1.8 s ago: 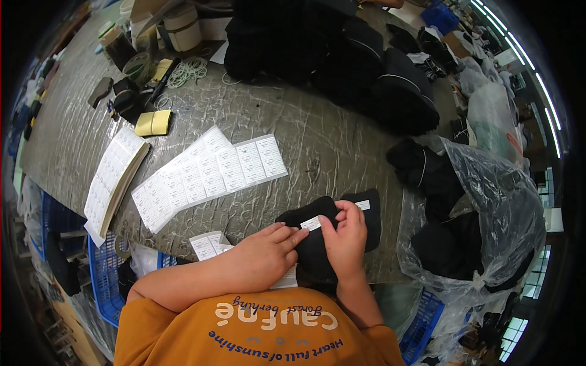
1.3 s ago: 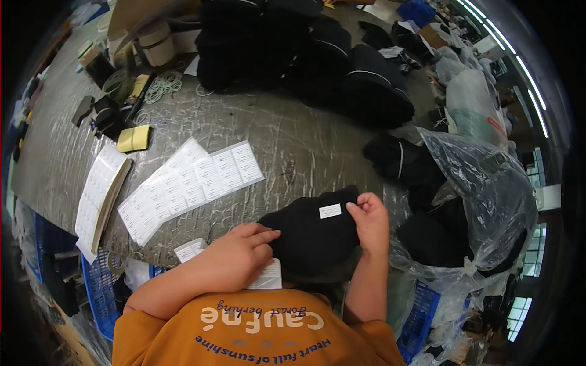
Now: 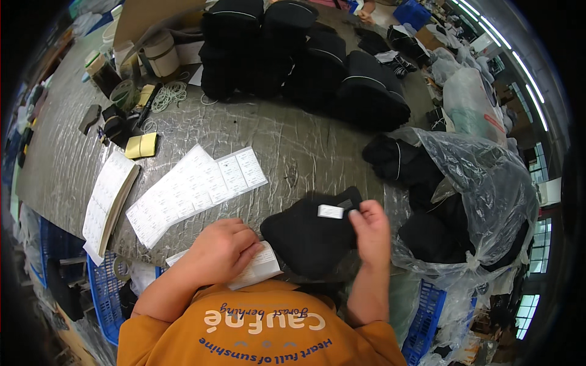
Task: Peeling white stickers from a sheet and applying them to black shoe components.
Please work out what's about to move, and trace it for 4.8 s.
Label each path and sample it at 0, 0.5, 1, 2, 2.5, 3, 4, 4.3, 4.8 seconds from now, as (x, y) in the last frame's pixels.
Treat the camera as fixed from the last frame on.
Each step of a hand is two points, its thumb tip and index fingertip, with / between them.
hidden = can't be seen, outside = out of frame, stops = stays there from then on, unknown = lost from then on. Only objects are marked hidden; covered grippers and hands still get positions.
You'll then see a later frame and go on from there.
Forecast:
white sticker sheet: (256, 267) (267, 253) (273, 272) (277, 263) (281, 283) (282, 283) (283, 282) (283, 283) (281, 277)
black fabric shoe piece: (322, 234) (354, 213) stops
black fabric shoe piece: (277, 235) (277, 235) (277, 235) (277, 235) (277, 235) (277, 235) (277, 235) (277, 235) (308, 243)
small white sticker: (331, 211) (355, 205) stops
small white sticker: hidden hidden hidden (289, 273) (312, 231) (304, 233) stops
left hand: (257, 250)/(251, 247) (268, 234)/(261, 236) (281, 268)/(271, 273) (274, 250)/(267, 249) (277, 272)/(275, 262) (277, 272)/(276, 262) (277, 269)/(277, 260) (278, 270)/(276, 260) (279, 264)/(275, 258)
right hand: (350, 212)/(354, 209) (314, 241)/(323, 226) (286, 278)/(287, 275) (295, 271)/(298, 267) (319, 230)/(320, 232) (312, 231)/(313, 235) (311, 230)/(317, 221) (310, 225)/(318, 220) (320, 221)/(328, 217)

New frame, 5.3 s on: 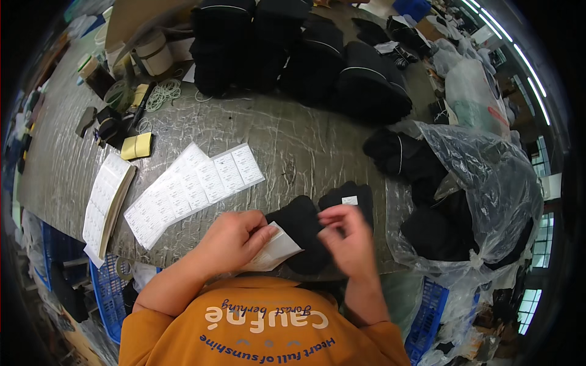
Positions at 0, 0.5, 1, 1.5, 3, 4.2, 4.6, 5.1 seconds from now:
white sticker sheet: (273, 251) (250, 272) (263, 260) (278, 287) (276, 285) (276, 289) (276, 289) (277, 284)
black fabric shoe piece: (300, 229) (300, 229) (300, 229) (300, 229) (293, 239) (306, 226) (307, 230) (305, 236)
small white sticker: hidden (276, 251) (302, 239) (298, 225) (330, 176) (340, 161) (335, 162) (333, 173)
left hand: (271, 233)/(261, 235) (269, 245)/(268, 253) (260, 239)/(257, 236) (273, 269)/(267, 259) (267, 268)/(264, 258) (267, 273)/(270, 259) (266, 274)/(270, 262) (272, 269)/(268, 260)
right hand: (322, 227)/(329, 214) (280, 251)/(284, 243) (310, 237)/(314, 236) (307, 220)/(306, 219) (322, 204)/(334, 186) (327, 192)/(342, 170) (326, 195)/(339, 170) (326, 208)/(336, 185)

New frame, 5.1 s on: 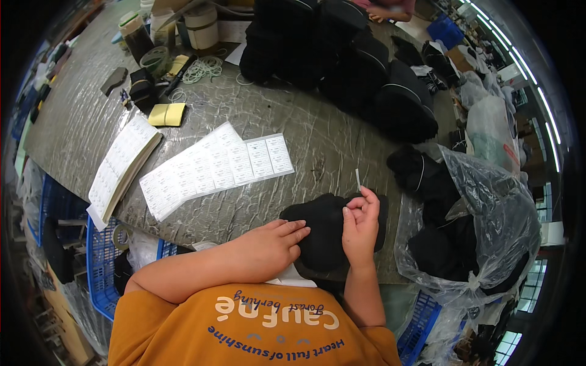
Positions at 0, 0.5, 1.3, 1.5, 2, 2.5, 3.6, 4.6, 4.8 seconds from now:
white sticker sheet: (287, 276) (289, 277) (292, 277) (292, 276) (291, 276) (292, 276) (290, 257) (273, 230) (273, 237)
black fabric shoe piece: (323, 233) (317, 240) (317, 240) (317, 240) (318, 238) (316, 241) (364, 225) (374, 215) (374, 215)
small white sticker: (358, 178) (321, 222) (317, 220) (318, 219) (317, 218) (317, 219) (364, 211) stops
left hand: (286, 261)/(282, 252) (286, 262)/(284, 252) (289, 261)/(284, 252) (287, 260)/(285, 250) (284, 261)/(286, 250) (285, 262)/(286, 250) (288, 236)/(286, 233) (282, 221)/(293, 187) (280, 234)/(280, 213)
right hand: (346, 210)/(359, 190) (331, 221)/(330, 221) (328, 218)/(327, 218) (326, 217)/(329, 213) (328, 215)/(338, 208) (324, 220)/(327, 221) (374, 209)/(380, 207) (291, 245)/(298, 233) (292, 242)/(299, 234)

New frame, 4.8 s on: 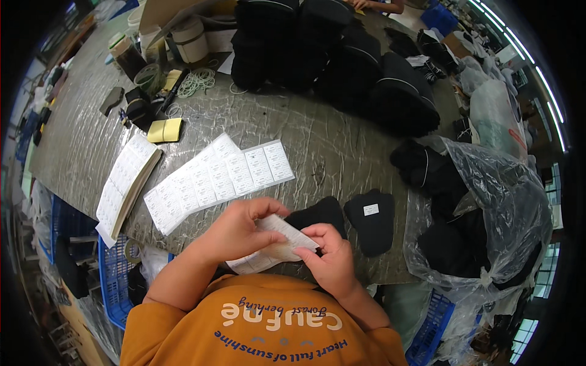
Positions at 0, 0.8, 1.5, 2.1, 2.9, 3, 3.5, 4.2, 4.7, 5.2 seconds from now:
white sticker sheet: (275, 245) (230, 236) (233, 237) (234, 239) (232, 239) (232, 239) (232, 238) (233, 237) (232, 238) (279, 257)
black fabric shoe piece: (319, 216) (319, 216) (319, 216) (319, 216) (322, 238) (321, 239) (319, 240) (319, 240) (330, 239) (358, 215)
small white sticker: hidden (323, 224) (315, 223) (315, 222) (318, 223) (315, 224) (314, 225) (314, 226) (331, 224) (375, 213)
left hand: (281, 242)/(280, 221) (293, 263)/(283, 254) (295, 265)/(288, 255) (293, 263)/(290, 255) (288, 270)/(284, 258) (289, 271)/(284, 259) (290, 270)/(284, 259) (291, 271)/(283, 260) (289, 271)/(285, 259) (288, 249)/(281, 244)
right hand: (295, 248)/(301, 240) (332, 218)/(334, 219) (325, 219)/(327, 222) (323, 218)/(334, 212) (337, 217)/(342, 217) (335, 218)/(341, 218) (331, 221)/(336, 219) (327, 223)/(334, 219) (349, 225)/(358, 224) (348, 241)/(349, 233)

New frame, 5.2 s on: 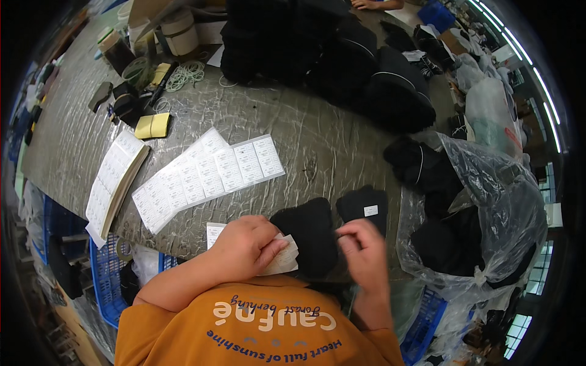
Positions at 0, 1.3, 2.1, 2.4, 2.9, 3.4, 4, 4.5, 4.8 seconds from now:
white sticker sheet: (273, 256) (223, 234) (226, 234) (226, 234) (227, 233) (227, 233) (226, 232) (266, 260) (274, 257)
black fabric shoe piece: (309, 234) (309, 234) (309, 234) (309, 234) (309, 234) (309, 234) (309, 242) (341, 234) (370, 222)
small white sticker: hidden (334, 221) (308, 228) (307, 227) (303, 228) (305, 226) (307, 224) (341, 213) (372, 208)
left hand: (282, 247)/(275, 242) (283, 267)/(283, 250) (288, 271)/(280, 259) (288, 271)/(279, 259) (288, 267)/(284, 255) (289, 266)/(282, 256) (286, 263)/(282, 249) (276, 255)/(273, 249) (276, 247)/(265, 247)
right hand: (344, 240)/(345, 232) (342, 221)/(345, 219) (317, 225)/(319, 225) (316, 224)/(318, 225) (315, 227)/(319, 224) (315, 223)/(328, 213) (328, 216)/(337, 211) (361, 213)/(365, 214) (388, 211)/(393, 208)

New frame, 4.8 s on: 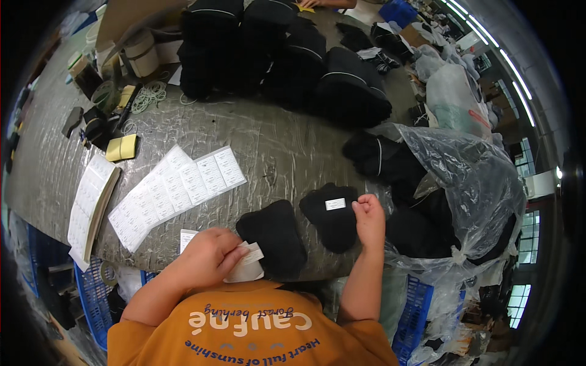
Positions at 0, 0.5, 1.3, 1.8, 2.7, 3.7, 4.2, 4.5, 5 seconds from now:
white sticker sheet: (243, 262) (248, 260) (197, 242) stops
small white sticker: hidden (258, 249) (274, 226) (274, 224) stops
left hand: (243, 251)/(234, 253) (246, 243)/(230, 252) (256, 267)/(247, 259) (257, 265)/(249, 257) (254, 261)/(258, 243) (255, 264)/(249, 259) (255, 260)/(250, 252) (255, 257)/(249, 252) (256, 262)/(251, 255)
right hand: (352, 204)/(357, 201) (265, 250)/(270, 246) (282, 222)/(285, 226) (282, 221)/(285, 224) (291, 217)/(298, 209) (283, 220)/(287, 223) stops

